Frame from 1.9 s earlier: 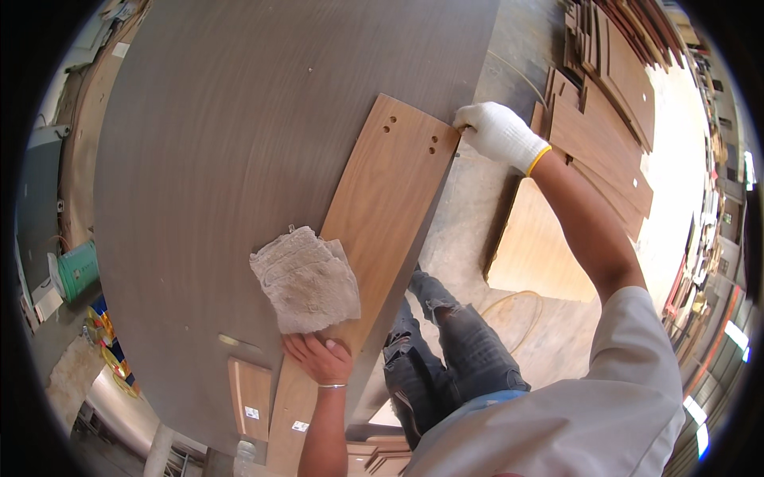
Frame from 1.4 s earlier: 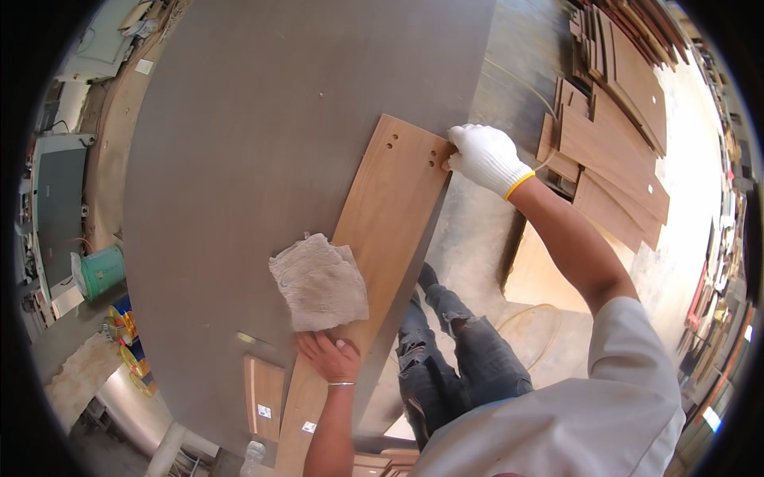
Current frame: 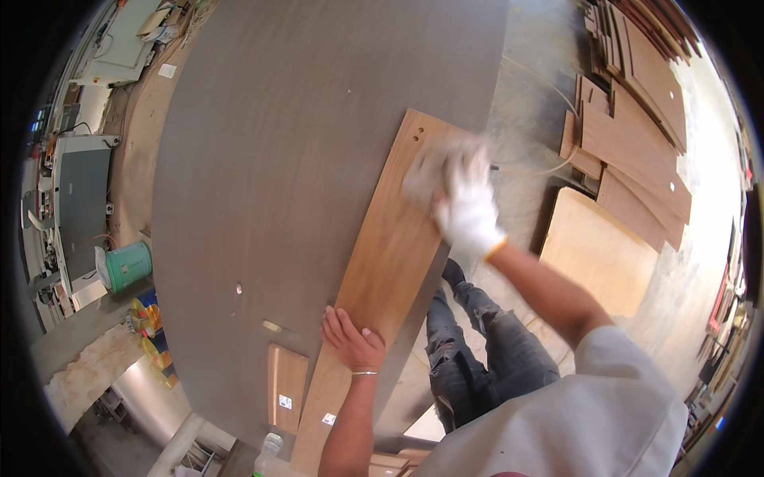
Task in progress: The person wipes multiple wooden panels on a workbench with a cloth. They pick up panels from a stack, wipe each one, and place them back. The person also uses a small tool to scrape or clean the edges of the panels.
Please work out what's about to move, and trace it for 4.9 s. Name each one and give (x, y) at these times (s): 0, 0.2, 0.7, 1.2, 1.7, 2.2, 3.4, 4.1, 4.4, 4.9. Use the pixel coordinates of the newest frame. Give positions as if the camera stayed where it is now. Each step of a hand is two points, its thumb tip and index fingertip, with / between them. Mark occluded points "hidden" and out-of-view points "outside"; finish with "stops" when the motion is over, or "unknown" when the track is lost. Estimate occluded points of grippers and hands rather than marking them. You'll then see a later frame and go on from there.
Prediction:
beige wiping cloth: (442, 171) (456, 139) (442, 99) (385, 198) (398, 187) (399, 185) (398, 208) (357, 377) (344, 392) (363, 372)
left hand: (363, 327)/(339, 308) (362, 329)/(338, 309) (370, 326)/(344, 306) (373, 325)/(347, 305) (221, 272)/(203, 261) (215, 276)/(209, 279) (349, 382)/(330, 383) (391, 418)/(366, 419) (373, 447)/(348, 451) (393, 434)/(366, 432)
right hand: (443, 198)/(457, 158) (453, 181)/(476, 144) (429, 130)/(423, 98) (401, 247)/(375, 227) (416, 238)/(386, 214) (417, 233)/(386, 209) (425, 241)/(391, 227) (349, 392)/(343, 374) (339, 408)/(338, 391) (361, 393)/(361, 371)

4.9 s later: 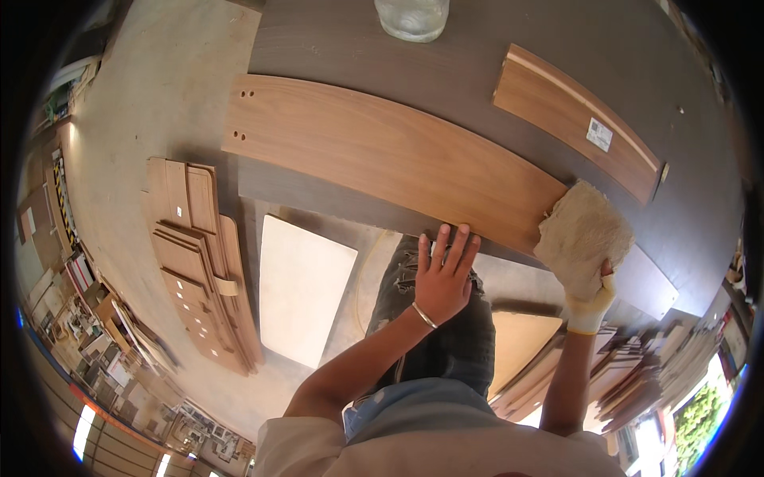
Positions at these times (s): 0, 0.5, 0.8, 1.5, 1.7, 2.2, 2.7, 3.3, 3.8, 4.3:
beige wiping cloth: (584, 236) (588, 241) (582, 168) (566, 160) (556, 155) (538, 151) (589, 213) (546, 172) (633, 239) (663, 292)
clear plastic bottle with green cap: (412, 14) (412, 14) (412, 14) (501, 66) (527, 61) (466, 78) (402, 15) (402, 9) stops
left hand: (462, 273)/(477, 237) (347, 182)/(344, 143) (384, 27)/outside (479, 73)/(503, 73) (493, 63)/(511, 60) (410, 83)/(434, 75) (378, 38)/(356, 2) (448, 237)/(456, 198) (433, 231)/(436, 193) (421, 231)/(429, 194)
right hand: (609, 263)/(597, 242) (623, 262)/(606, 234) (628, 198)/(602, 170) (611, 181)/(583, 152) (601, 178)/(571, 148) (581, 170)/(538, 142) (623, 252)/(610, 224) (514, 205)/(534, 168) (619, 252)/(634, 240) (650, 292)/(662, 284)

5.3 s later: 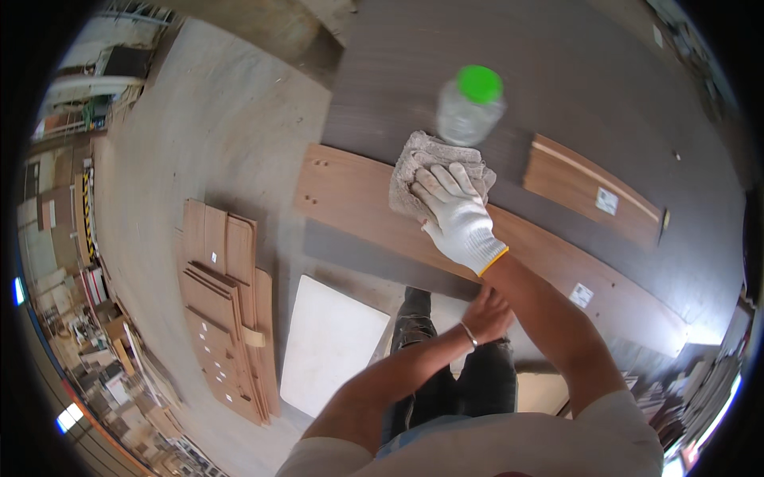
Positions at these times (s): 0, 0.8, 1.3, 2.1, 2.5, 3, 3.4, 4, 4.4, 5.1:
beige wiping cloth: (439, 176) (332, 189) (356, 234) (384, 158) (406, 164) (341, 217) (451, 264) (550, 312) (337, 233) (458, 291)
left hand: (511, 315)/(515, 299) (523, 279)/(532, 251) (525, 275)/(527, 254) (519, 296)/(530, 267) (522, 296)/(532, 267) (504, 304)/(520, 277) (447, 346)/(465, 334) (420, 194)/(429, 159) (428, 202)/(435, 162) (410, 228)/(428, 189)
right hand: (425, 217)/(420, 186) (333, 229)/(319, 206) (371, 271)/(352, 253) (378, 201)/(372, 163) (396, 200)/(393, 166) (349, 260)/(330, 234) (446, 305)/(437, 279) (519, 331)/(530, 315) (320, 250)/(321, 226) (429, 317)/(443, 296)

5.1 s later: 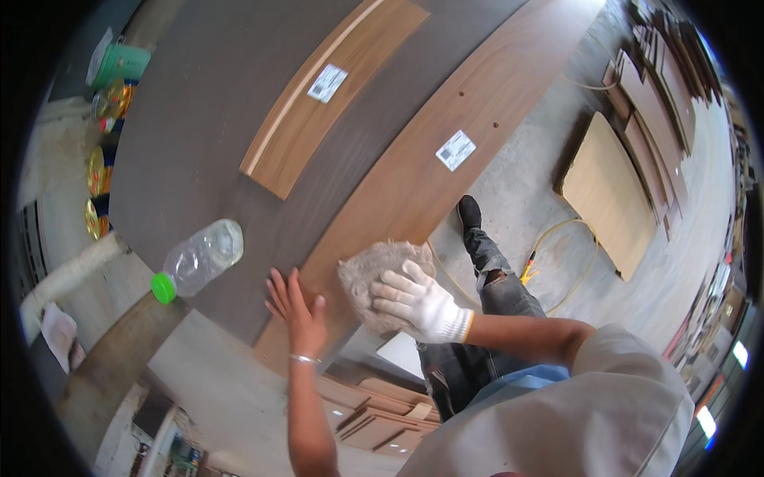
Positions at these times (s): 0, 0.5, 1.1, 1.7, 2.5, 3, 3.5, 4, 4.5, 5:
beige wiping cloth: (386, 283) (493, 152) (525, 93) (585, 8) (569, 11) (584, 7) (597, 4) (493, 157) (436, 304) (535, 196)
long wooden panel with drilled holes: (454, 134) (482, 119) (489, 113) (504, 112) (488, 116) stops
left hand: (321, 296)/(291, 269) (402, 183)/(391, 148) (417, 132)/(408, 101) (420, 144)/(406, 112) unknown
right hand: (397, 321)/(382, 302) (469, 211)/(470, 174) (506, 139)/(511, 104) (576, 22)/(576, 6) (569, 31)/(565, 10) outside (580, 15)/outside (503, 207)/(490, 161) (447, 319)/(434, 301) (543, 201)/(538, 205)

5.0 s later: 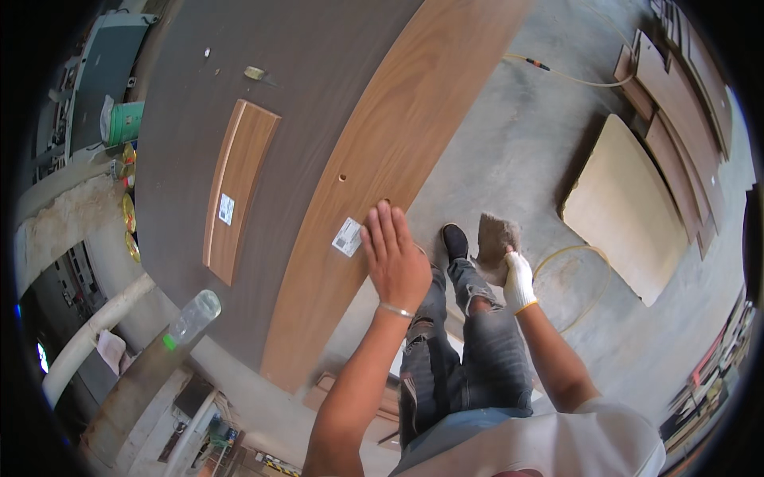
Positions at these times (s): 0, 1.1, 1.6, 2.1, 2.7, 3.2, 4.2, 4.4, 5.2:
beige wiping cloth: (497, 244) (403, 214) (355, 302) (314, 207) (320, 248) (351, 232) (338, 335) (385, 253) (335, 323)
left hand: (412, 247)/(391, 208) (393, 343)/(363, 323) (377, 355)/(346, 338) (386, 347)/(349, 331) (401, 351)/(368, 331) (388, 353)/(352, 337) (276, 348)/(270, 342) (278, 348)/(270, 341) (280, 341)/(268, 333)
right hand: (505, 250)/(500, 255) (426, 264)/(398, 231) (372, 337)/(353, 319) (345, 227)/(314, 207) (361, 269)/(318, 255) (397, 257)/(350, 238) (357, 351)/(338, 342) (399, 292)/(375, 277) (350, 348)/(326, 339)

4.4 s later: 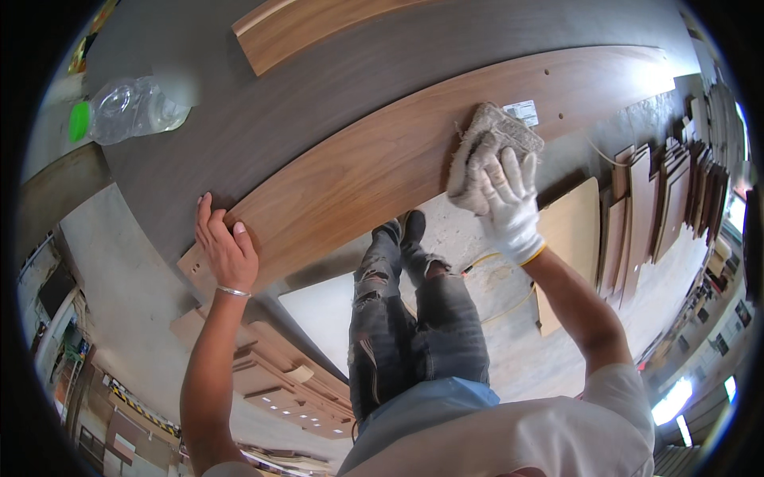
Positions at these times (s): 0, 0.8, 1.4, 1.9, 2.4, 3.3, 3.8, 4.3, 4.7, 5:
beige wiping cloth: (493, 155) (360, 212) (374, 203) (515, 132) (254, 297) (568, 158) (416, 287) (538, 201) (452, 52) (452, 52)
left hand: (235, 223)/(224, 209) (247, 212)/(234, 193) (252, 214)/(237, 195) (251, 213)/(238, 194) (264, 207)/(242, 186) (266, 217)/(248, 179) (413, 206)/(435, 169) (427, 234)/(439, 196) (415, 250)/(416, 211) (419, 260)/(420, 222)
right hand: (464, 203)/(462, 173) (359, 253)/(340, 228) (359, 249)/(347, 220) (487, 175)/(495, 139) (260, 327)/(238, 310) (573, 174)/(573, 161) (431, 296)/(428, 290) (529, 230)/(526, 216) (464, 88)/(471, 36) outside

